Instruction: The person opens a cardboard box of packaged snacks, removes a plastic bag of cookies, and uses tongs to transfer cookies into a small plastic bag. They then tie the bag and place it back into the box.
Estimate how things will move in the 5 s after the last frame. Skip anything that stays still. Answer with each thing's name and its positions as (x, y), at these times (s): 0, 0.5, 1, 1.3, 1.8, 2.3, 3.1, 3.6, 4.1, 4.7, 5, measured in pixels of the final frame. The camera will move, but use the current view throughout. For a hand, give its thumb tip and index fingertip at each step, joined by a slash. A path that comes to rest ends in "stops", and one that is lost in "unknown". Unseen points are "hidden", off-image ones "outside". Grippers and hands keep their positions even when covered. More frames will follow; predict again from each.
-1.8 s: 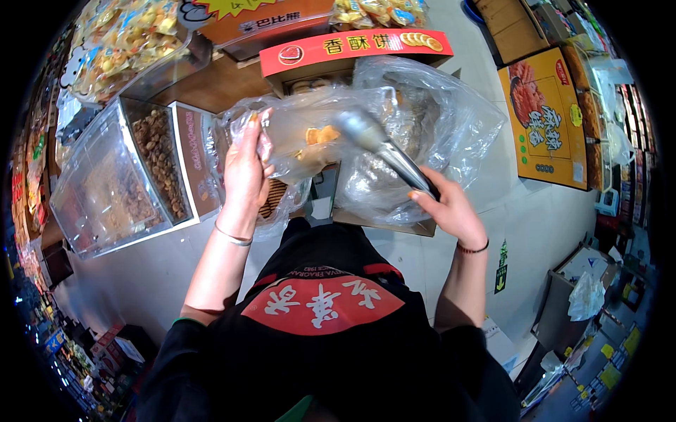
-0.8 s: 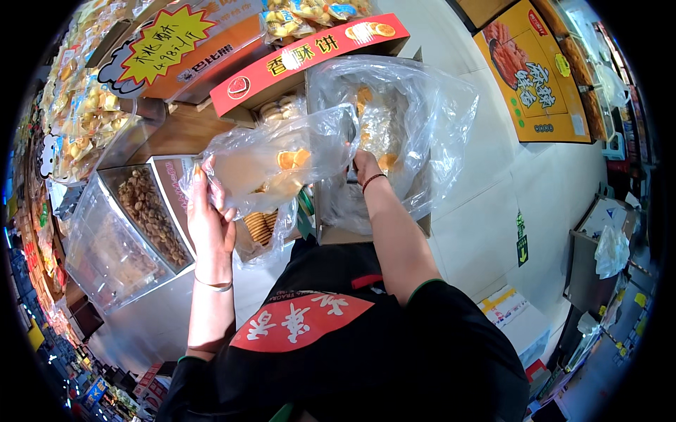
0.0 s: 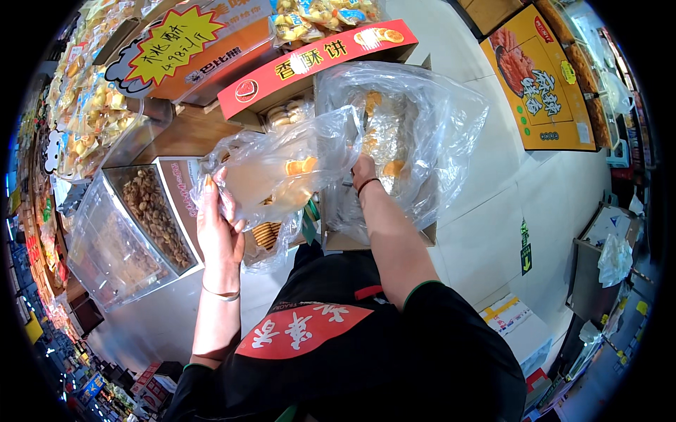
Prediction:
small clear plastic bag: (285, 167) (287, 167) (289, 168) (289, 170) (276, 175) (269, 174) (270, 163) (270, 164) (264, 173) (254, 196) (261, 193)
metal tongs: (358, 142) (362, 137) (366, 126) (376, 142) (378, 191) (334, 178) (387, 115) (385, 118) (383, 154) (371, 174) (379, 191)
round golden cookie: (373, 100) (373, 100) (377, 99) (377, 102) (318, 128) (280, 171) hidden hidden hidden hidden hidden
round golden cookie: hidden hidden hidden hidden (371, 100) (371, 100) (371, 100) (369, 100) (315, 110) hidden hidden
left hand: (208, 184)/(225, 171) (212, 187)/(226, 174) (217, 184)/(233, 173) (221, 180)/(237, 168) (227, 170)/(243, 156) (222, 171)/(240, 158) (204, 180)/(221, 167) (206, 178)/(224, 166) (216, 171)/(232, 159) (206, 189)/(221, 174) (205, 189)/(223, 173)
right hand: (349, 145)/(345, 151) (351, 142)/(346, 148) (355, 134)/(353, 139) (368, 150)/(367, 154) (395, 236)/(398, 211) (379, 200)/(373, 172) (395, 132)/(400, 128) (394, 137)/(396, 141) (403, 204)/(409, 179) (388, 211)/(391, 202) (370, 188)/(370, 194)

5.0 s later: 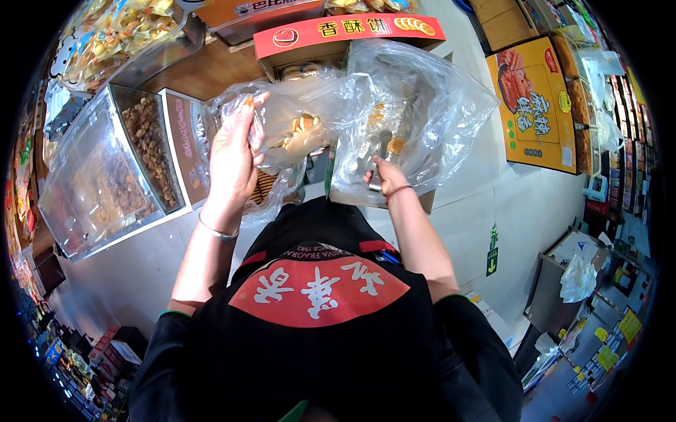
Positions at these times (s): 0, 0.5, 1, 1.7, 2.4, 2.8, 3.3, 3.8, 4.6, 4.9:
small clear plastic bag: (301, 121) (297, 119) (300, 120) (305, 124) (295, 131) (288, 136) (288, 131) (294, 134) (287, 133) (281, 130)
metal tongs: (380, 160) (378, 156) (378, 157) (389, 148) (341, 149) (351, 148) (357, 119) (366, 122) (412, 158) (437, 139)
round golden cookie: (396, 145) (396, 145) (394, 139) (403, 129) (291, 124) (306, 143) hidden hidden hidden hidden
left hand: (246, 105)/(265, 95) (240, 107)/(259, 99) (244, 104)/(263, 98) (249, 114)/(267, 108) (250, 112)/(268, 103) (229, 117)/(248, 106) (211, 121)/(231, 110) (215, 116)/(232, 105) (224, 123)/(242, 112) (218, 123)/(235, 112)
right hand: (373, 155)/(371, 161) (374, 156)/(369, 159) (374, 158)/(370, 163) (379, 149)/(376, 153) (385, 169)/(376, 153) (385, 179)/(386, 150) (353, 137)/(357, 140) (361, 150)/(371, 141) (429, 169)/(430, 168) (455, 153)/(454, 156)

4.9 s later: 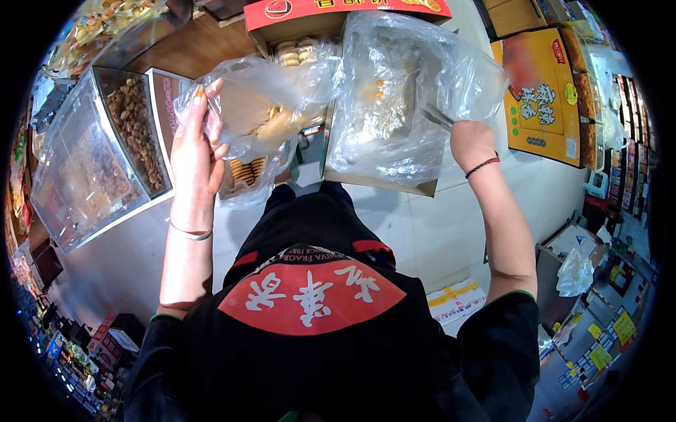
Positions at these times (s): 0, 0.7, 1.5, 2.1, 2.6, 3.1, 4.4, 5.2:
small clear plastic bag: (269, 102) (267, 106) (215, 132) (156, 162) (189, 147) (206, 135) (279, 75) (261, 103)
metal tongs: (441, 118) (362, 88) (387, 119) (373, 108) (378, 99) hidden hidden hidden
left hand: (199, 96)/(219, 84) (183, 97)/(204, 84) (131, 144)/(148, 122) (98, 187)/(111, 160) (112, 163)/(130, 136) (124, 113)/(131, 89) (257, 41)/(277, 29) (270, 49)/(271, 26)
right hand: (461, 134)/(460, 137) (354, 93)/(364, 100) (382, 121)/(378, 132) (359, 115)/(365, 122) (363, 104)/(375, 107) (337, 52)/(326, 54) outside (258, 42)/(255, 47)

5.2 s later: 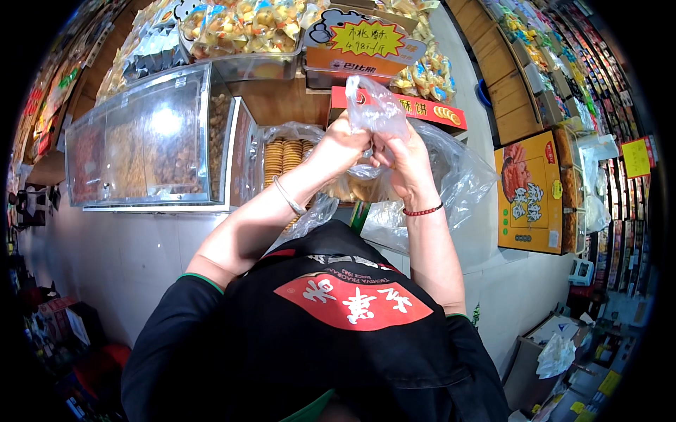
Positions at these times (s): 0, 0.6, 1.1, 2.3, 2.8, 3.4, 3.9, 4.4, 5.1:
small clear plastic bag: (364, 158) (344, 165) (351, 179) (347, 165) (356, 156) (340, 181) (332, 181) stops
left hand: (379, 130)/(377, 116) (372, 180)/(382, 153) (360, 128)/(373, 136) (340, 118)/(352, 101) (294, 104)/(299, 131) (342, 136)/(359, 126) (357, 161)/(357, 159) (339, 134)/(345, 147) (322, 149)/(325, 143)
right hand: (382, 125)/(376, 126) (355, 155)/(343, 125) (390, 141)/(386, 148) (398, 112)/(374, 122) (445, 109)/(439, 130) (361, 142)/(354, 146) (399, 120)/(386, 99) (354, 154)/(356, 142) (341, 138)/(329, 129)

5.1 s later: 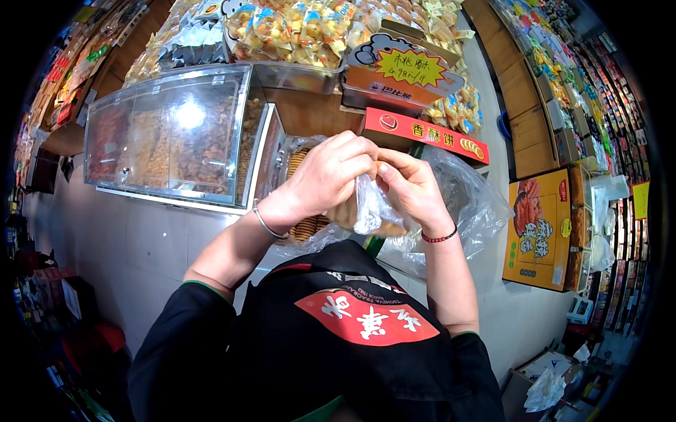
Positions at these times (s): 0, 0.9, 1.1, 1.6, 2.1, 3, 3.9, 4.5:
small clear plastic bag: (368, 206) (324, 172) (297, 101) hidden hidden hidden hidden hidden
metal tongs: hidden hidden hidden (422, 206) (422, 206) (415, 207) (437, 202) (356, 193)
clear plastic liner bag of stacked cookies: (302, 190) (302, 190) (302, 190) (302, 190) (302, 190) (323, 188) (317, 187) (311, 186)
left hand: (362, 175)/(367, 170) (293, 113)/(298, 130) (242, 7)/(255, 18) outside (325, 83)/(319, 66) (335, 220)/(328, 205) (308, 207)/(300, 195) (301, 191)/(304, 194)
right hand: (381, 166)/(369, 154) (357, 169)/(359, 165) (367, 178)/(368, 169) (387, 229)/(387, 227) (406, 231)/(404, 231) (397, 220)/(399, 225) (428, 231)/(430, 229) (368, 239)/(359, 244)

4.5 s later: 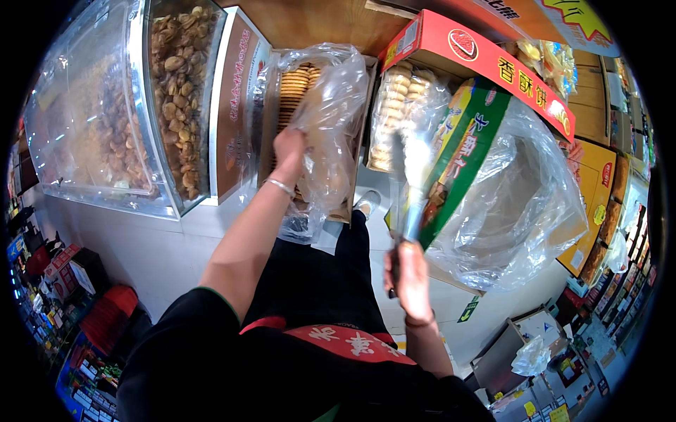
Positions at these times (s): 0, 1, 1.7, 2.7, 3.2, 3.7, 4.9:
metal tongs: (407, 200) (323, 112) (304, 191) (310, 222) (310, 195) (287, 127) (313, 124)
left hand: (301, 133)/(306, 136) (294, 91)/(293, 90) (293, 166)/(294, 161) (301, 186)/(298, 179) (310, 169)/(307, 162) (348, 185)/(348, 170) (333, 110)/(335, 106)
right hand: (408, 242)/(391, 237) (327, 141)/(337, 128) (334, 214)/(336, 198) (337, 231)/(342, 226) (336, 215)/(343, 204) (309, 148)/(322, 139) (331, 157)/(343, 143)

